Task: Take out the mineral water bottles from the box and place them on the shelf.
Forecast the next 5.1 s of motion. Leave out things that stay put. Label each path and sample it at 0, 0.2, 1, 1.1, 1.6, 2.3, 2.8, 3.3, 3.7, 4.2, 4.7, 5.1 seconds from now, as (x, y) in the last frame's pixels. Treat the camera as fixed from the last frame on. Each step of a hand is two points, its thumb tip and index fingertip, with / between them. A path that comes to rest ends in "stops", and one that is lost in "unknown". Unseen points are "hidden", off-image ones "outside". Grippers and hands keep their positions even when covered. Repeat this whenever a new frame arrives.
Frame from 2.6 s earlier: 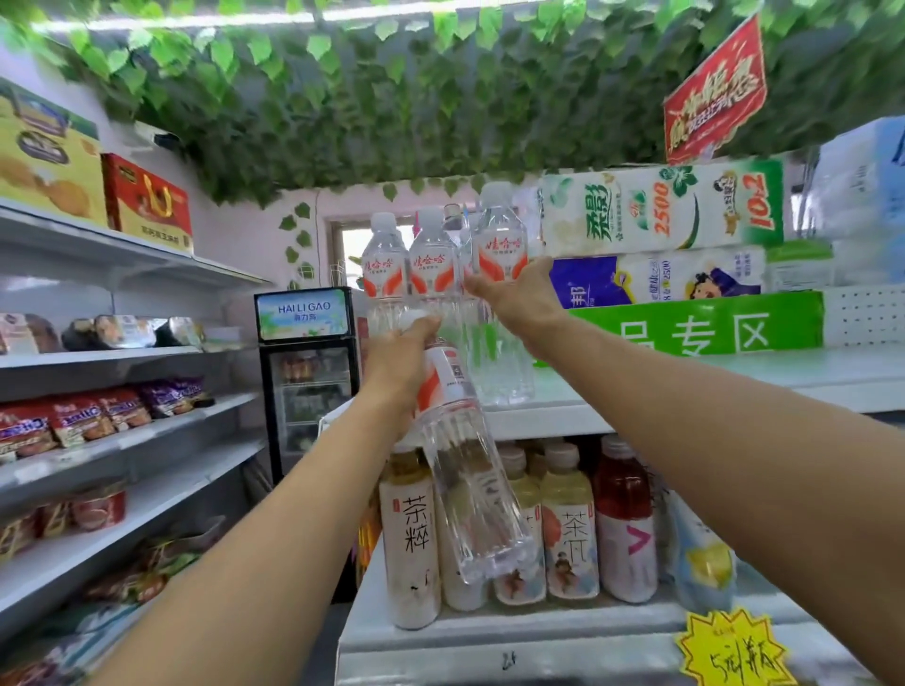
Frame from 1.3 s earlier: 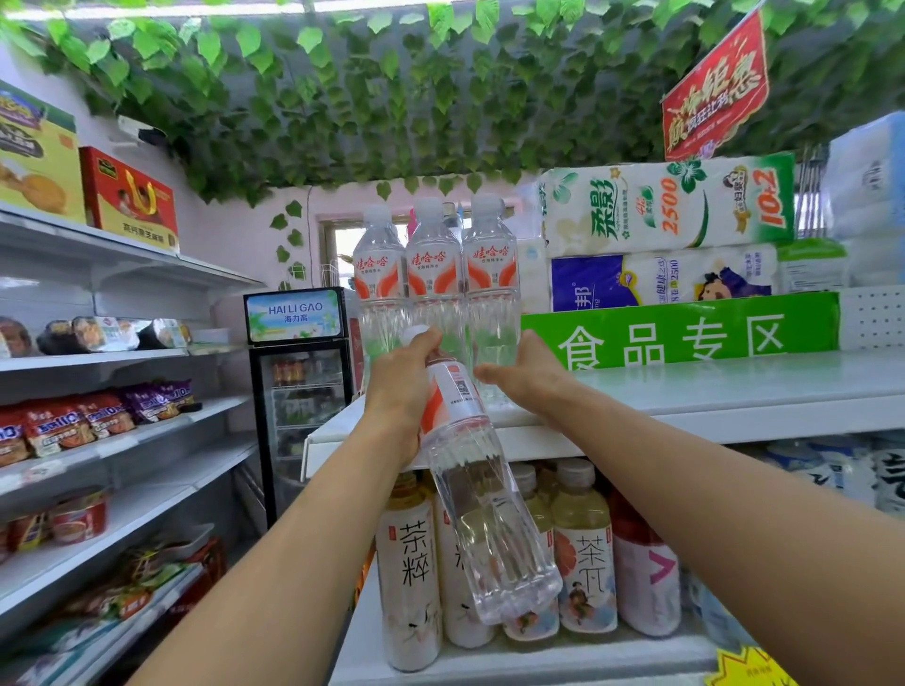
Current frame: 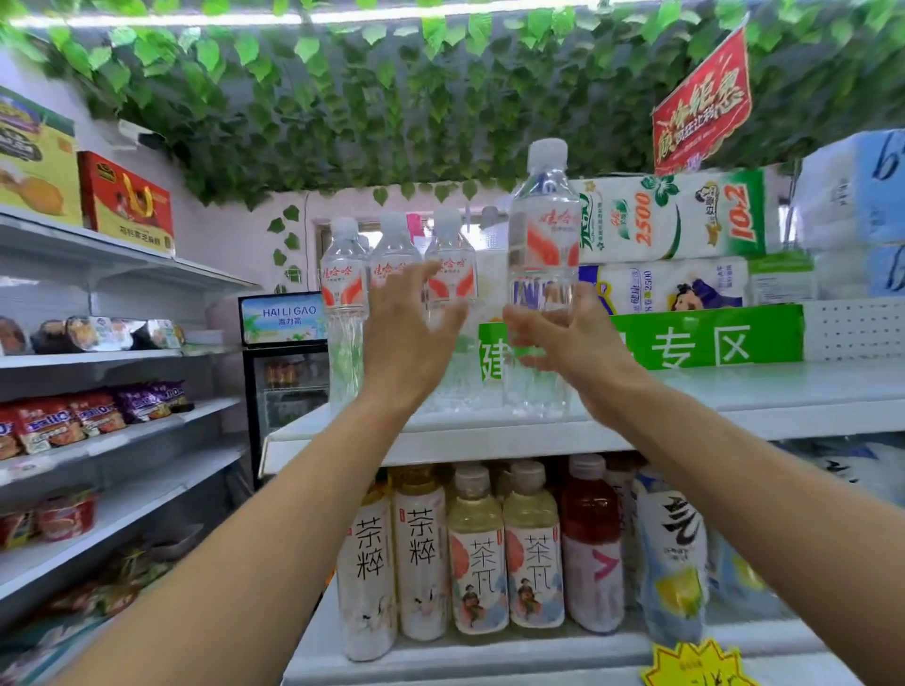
clear water bottle with red-white label: (543, 280) (528, 291) (507, 307) (504, 308) (501, 308) hidden hidden hidden hidden hidden hidden (494, 306)
left hand: (464, 290)/(442, 262) (476, 378)/(480, 318) (471, 401)/(471, 357) (471, 405)/(473, 360) (469, 397)/(474, 357) outside/(543, 661) outside outside outside outside outside (508, 671)/outside
right hand: (497, 309)/(534, 293) (491, 314)/(531, 299) (489, 356)/(499, 344) (486, 356)/(497, 347) (484, 356)/(522, 338) outside/(634, 671) outside outside outside outside outside outside

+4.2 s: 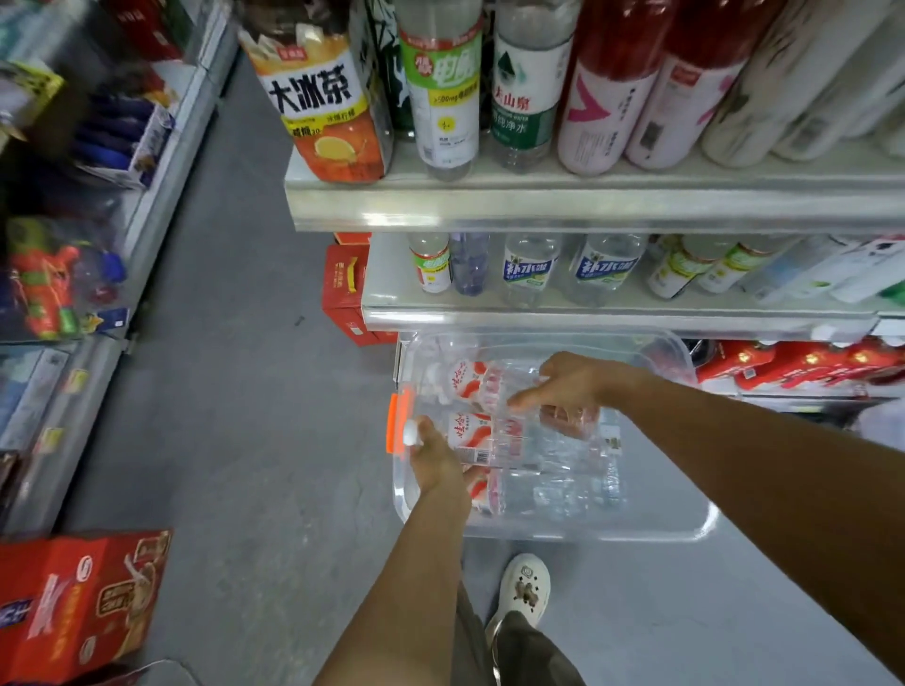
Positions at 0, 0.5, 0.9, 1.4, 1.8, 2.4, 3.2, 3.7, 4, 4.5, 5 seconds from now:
clear water bottle with red-white label: (515, 390) (560, 214) hidden hidden hidden hidden hidden hidden hidden hidden hidden
clear water bottle with red-white label: (498, 437) (492, 316) hidden hidden hidden hidden hidden hidden hidden hidden hidden
left hand: (420, 416)/(433, 435) (408, 124)/(443, 162) unknown
right hand: (507, 404)/(540, 403) (563, 330)/(598, 291) unknown

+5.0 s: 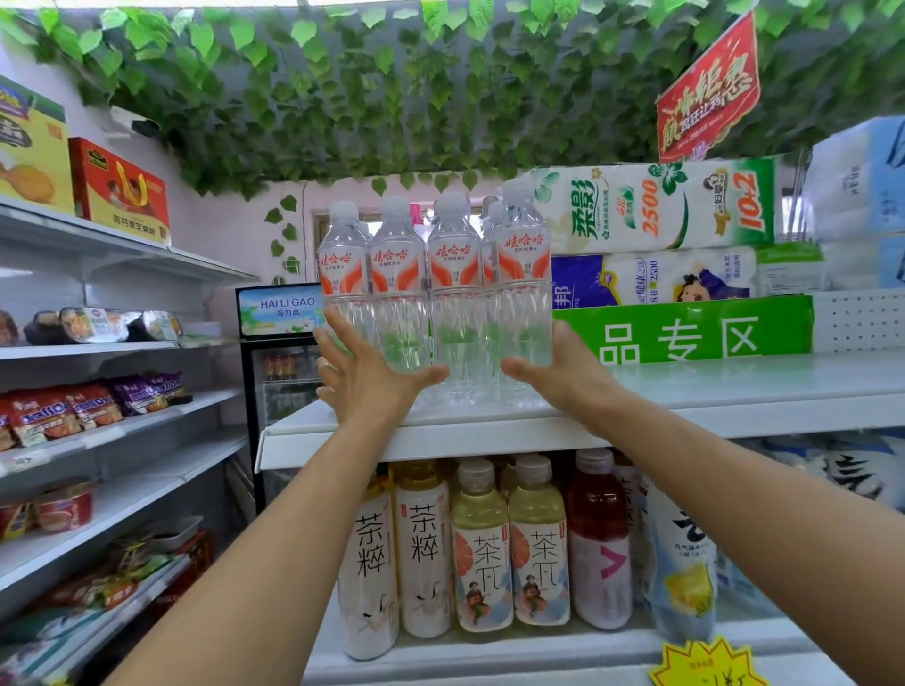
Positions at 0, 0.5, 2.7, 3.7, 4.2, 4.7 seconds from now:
right hand: (500, 361)/(528, 329) (493, 356)/(519, 327) outside outside outside outside

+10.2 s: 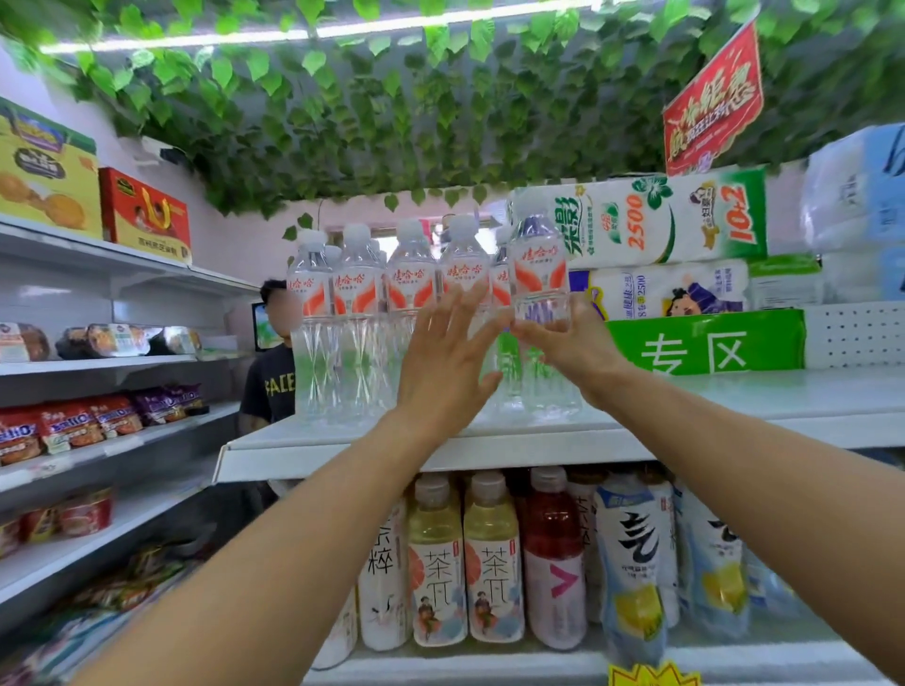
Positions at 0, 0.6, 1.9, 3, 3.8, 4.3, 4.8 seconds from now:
clear water bottle with red-white label: (542, 303) (532, 309) (518, 315) hidden hidden hidden hidden
left hand: (499, 376)/(503, 308) (494, 389)/(485, 317) (492, 389)/(482, 318) outside outside outside outside
right hand: (505, 323)/(536, 305) (514, 362)/(527, 347) (498, 364)/(509, 334) outside outside outside outside

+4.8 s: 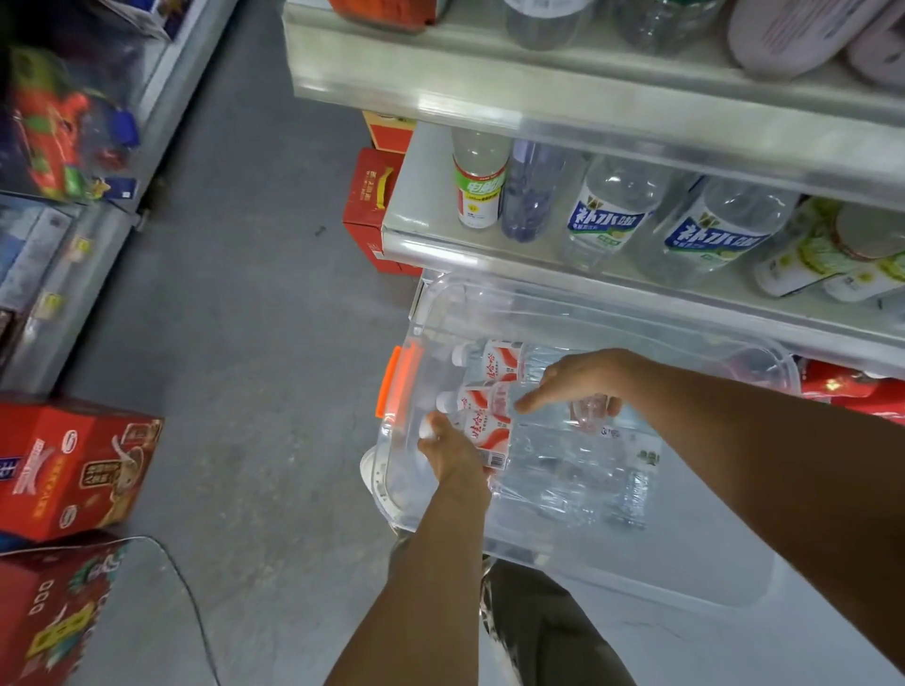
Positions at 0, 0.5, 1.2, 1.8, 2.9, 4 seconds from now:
clear water bottle with red-white label: (526, 405) (562, 378) hidden hidden hidden hidden
left hand: (438, 416)/(450, 426) (426, 348)/(453, 364) unknown
right hand: (517, 406)/(548, 384) (581, 397)/(600, 390) unknown

